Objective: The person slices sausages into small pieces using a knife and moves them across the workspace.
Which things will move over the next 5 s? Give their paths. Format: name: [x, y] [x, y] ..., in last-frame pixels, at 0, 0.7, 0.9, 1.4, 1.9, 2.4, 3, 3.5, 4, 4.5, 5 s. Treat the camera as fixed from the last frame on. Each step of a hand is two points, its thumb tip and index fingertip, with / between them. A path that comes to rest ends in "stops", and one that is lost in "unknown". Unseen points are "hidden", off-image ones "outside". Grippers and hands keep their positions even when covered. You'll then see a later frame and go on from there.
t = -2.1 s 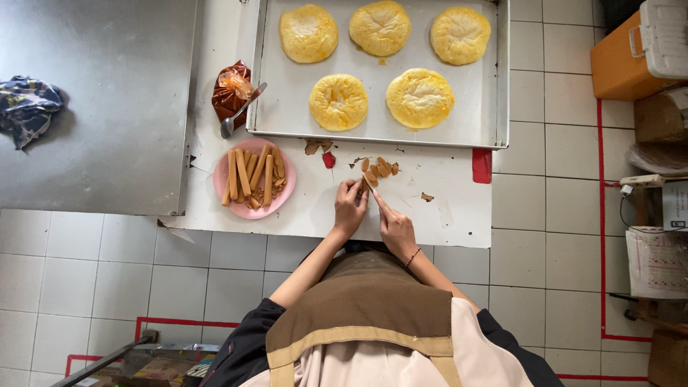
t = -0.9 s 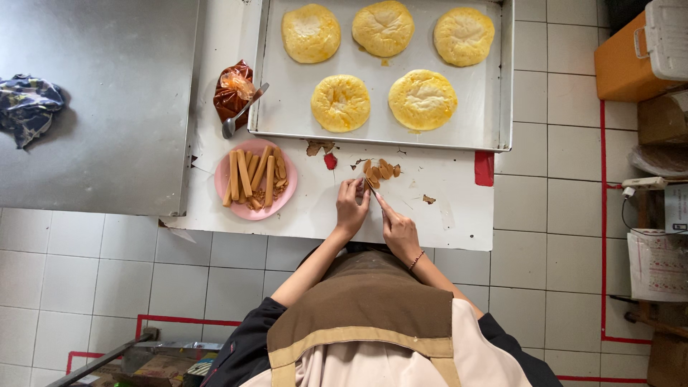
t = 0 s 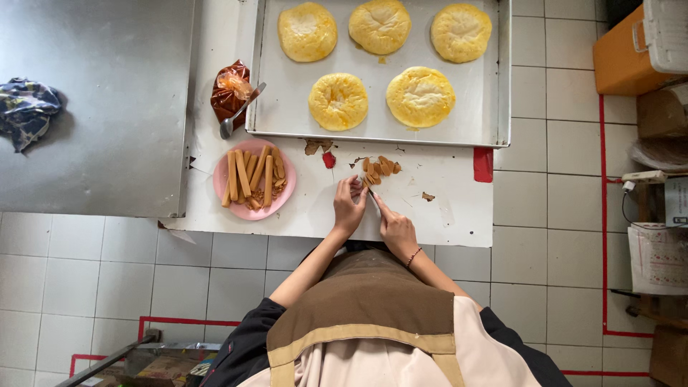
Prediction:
small kitchen knife: [373, 195] [378, 187] [375, 192] [359, 195] [372, 184] [367, 187] stops
sausage: [269, 180] [269, 180] [264, 182] [284, 163] [357, 186] stops
left hand: [366, 189]/[358, 176] [351, 178]/[340, 168] [280, 174]/[267, 173] [292, 163]/[283, 158] [364, 190]/[355, 174] stops
right hand: [383, 215]/[376, 192] [386, 205]/[382, 185] [382, 207]/[377, 187] [372, 212]/[364, 196] [379, 200]/[374, 179] [374, 206]/[369, 183] stops

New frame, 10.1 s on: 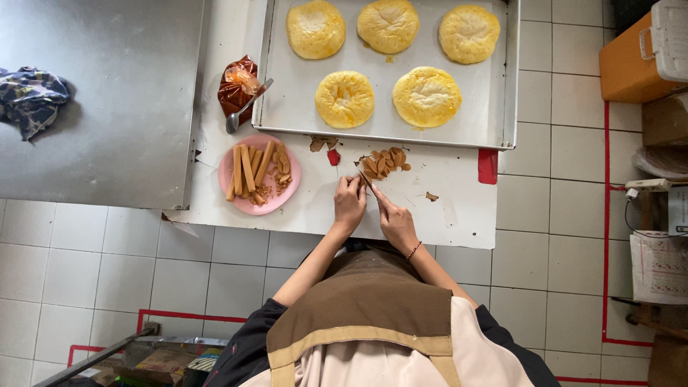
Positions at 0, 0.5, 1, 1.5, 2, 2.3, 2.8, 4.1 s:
sausage: [264, 164] [264, 164] [264, 164] [264, 164] [264, 164] [264, 164] [264, 164] [281, 155]
left hand: [364, 187]/[359, 175] [365, 189]/[360, 177] [364, 189]/[361, 179] [361, 184]/[360, 178] [362, 185]/[360, 178] [360, 183]/[359, 177] [361, 184]/[359, 177] [292, 158]/[286, 159]

